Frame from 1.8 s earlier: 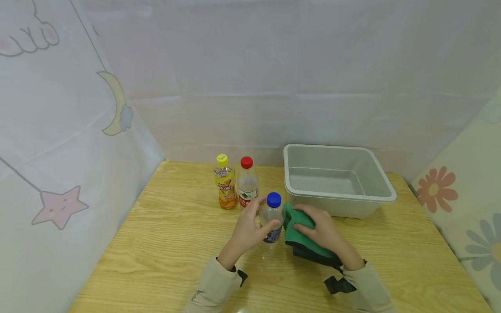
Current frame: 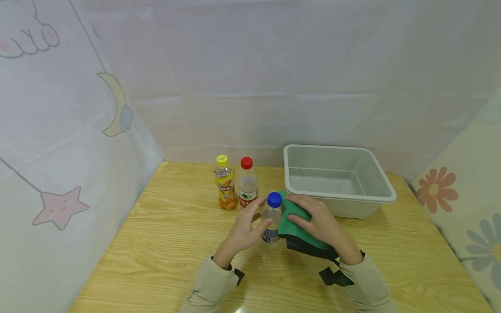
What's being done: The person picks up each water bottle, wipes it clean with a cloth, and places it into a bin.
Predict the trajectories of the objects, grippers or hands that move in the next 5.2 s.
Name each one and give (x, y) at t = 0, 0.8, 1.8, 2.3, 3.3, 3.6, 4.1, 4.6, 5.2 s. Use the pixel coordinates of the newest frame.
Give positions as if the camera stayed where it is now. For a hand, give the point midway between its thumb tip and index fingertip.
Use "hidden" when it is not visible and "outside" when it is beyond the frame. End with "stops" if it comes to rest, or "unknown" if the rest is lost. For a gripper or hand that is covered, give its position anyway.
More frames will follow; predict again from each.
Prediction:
green cloth with black trim: (304, 227) (303, 234) (299, 244) (299, 247) (309, 228) (308, 225) (308, 224) (306, 226) (305, 229)
right hand: (292, 209) (294, 212) (289, 223) (288, 228) (297, 210) stops

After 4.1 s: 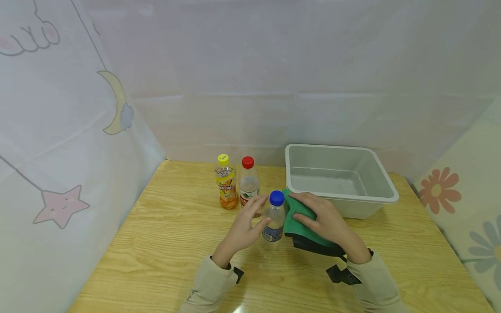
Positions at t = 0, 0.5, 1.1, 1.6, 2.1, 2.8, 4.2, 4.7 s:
green cloth with black trim: (309, 224) (308, 227) (306, 229) (303, 239) (301, 244) (320, 247) (343, 267) (340, 271)
right hand: (297, 207) (294, 207) (295, 210) (294, 217) (292, 222) (311, 226) (327, 246) (318, 257)

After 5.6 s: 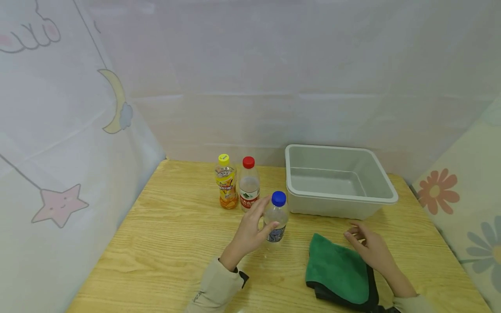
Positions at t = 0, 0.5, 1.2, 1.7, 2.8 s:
clear bottle with blue cap: (276, 220) (276, 219) (276, 220) (276, 219) (297, 190)
left hand: (281, 210) (281, 209) (281, 210) (281, 210) (301, 177)
right hand: (352, 229) (385, 212) (404, 199) (392, 197) (390, 200)

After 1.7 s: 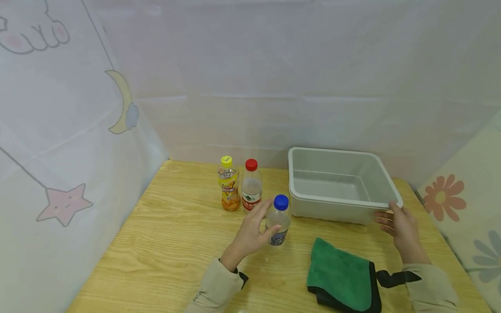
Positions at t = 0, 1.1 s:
clear bottle with blue cap: (278, 223) (299, 194)
left hand: (283, 214) (304, 181)

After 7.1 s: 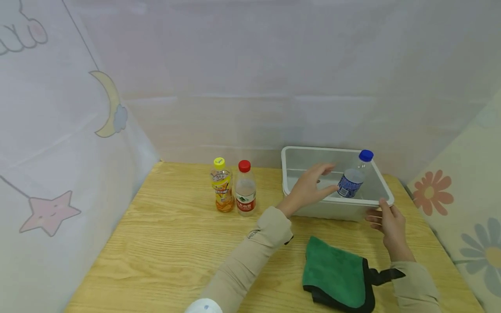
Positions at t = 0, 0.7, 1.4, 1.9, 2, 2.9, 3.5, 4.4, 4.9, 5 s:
green cloth with black trim: (337, 276) (337, 276) (337, 276) (337, 276) (337, 276) (333, 273) (328, 275) (323, 268) (320, 265) (320, 265)
left hand: (344, 177) (320, 191) (301, 207) (287, 213) (284, 214) (241, 204) (218, 182) (222, 173) stops
right hand: (387, 201) (389, 212) (349, 245) (335, 265) (334, 268) (328, 277) (326, 276) (323, 260) (323, 256) (322, 256)

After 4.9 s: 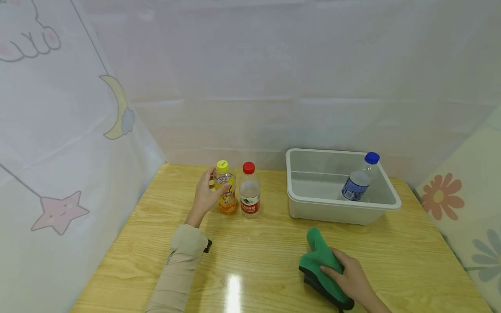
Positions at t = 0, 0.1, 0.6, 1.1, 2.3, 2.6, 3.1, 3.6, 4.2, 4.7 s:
green cloth with black trim: (325, 269) (324, 269) (322, 264) (319, 259) (304, 232) (299, 232) (298, 234) (295, 236) (291, 247) (290, 252)
orange-labeled bottle with yellow cap: (225, 189) (224, 190) (223, 195) (229, 206) (263, 222) (268, 225) (272, 228) stops
left hand: (227, 176) (226, 176) (223, 182) (231, 193) (266, 211) (271, 213) (276, 218) stops
right hand: (328, 260) (327, 259) (327, 254) (325, 248) (312, 221) (307, 220) (304, 222) (299, 224) (293, 230) (290, 234)

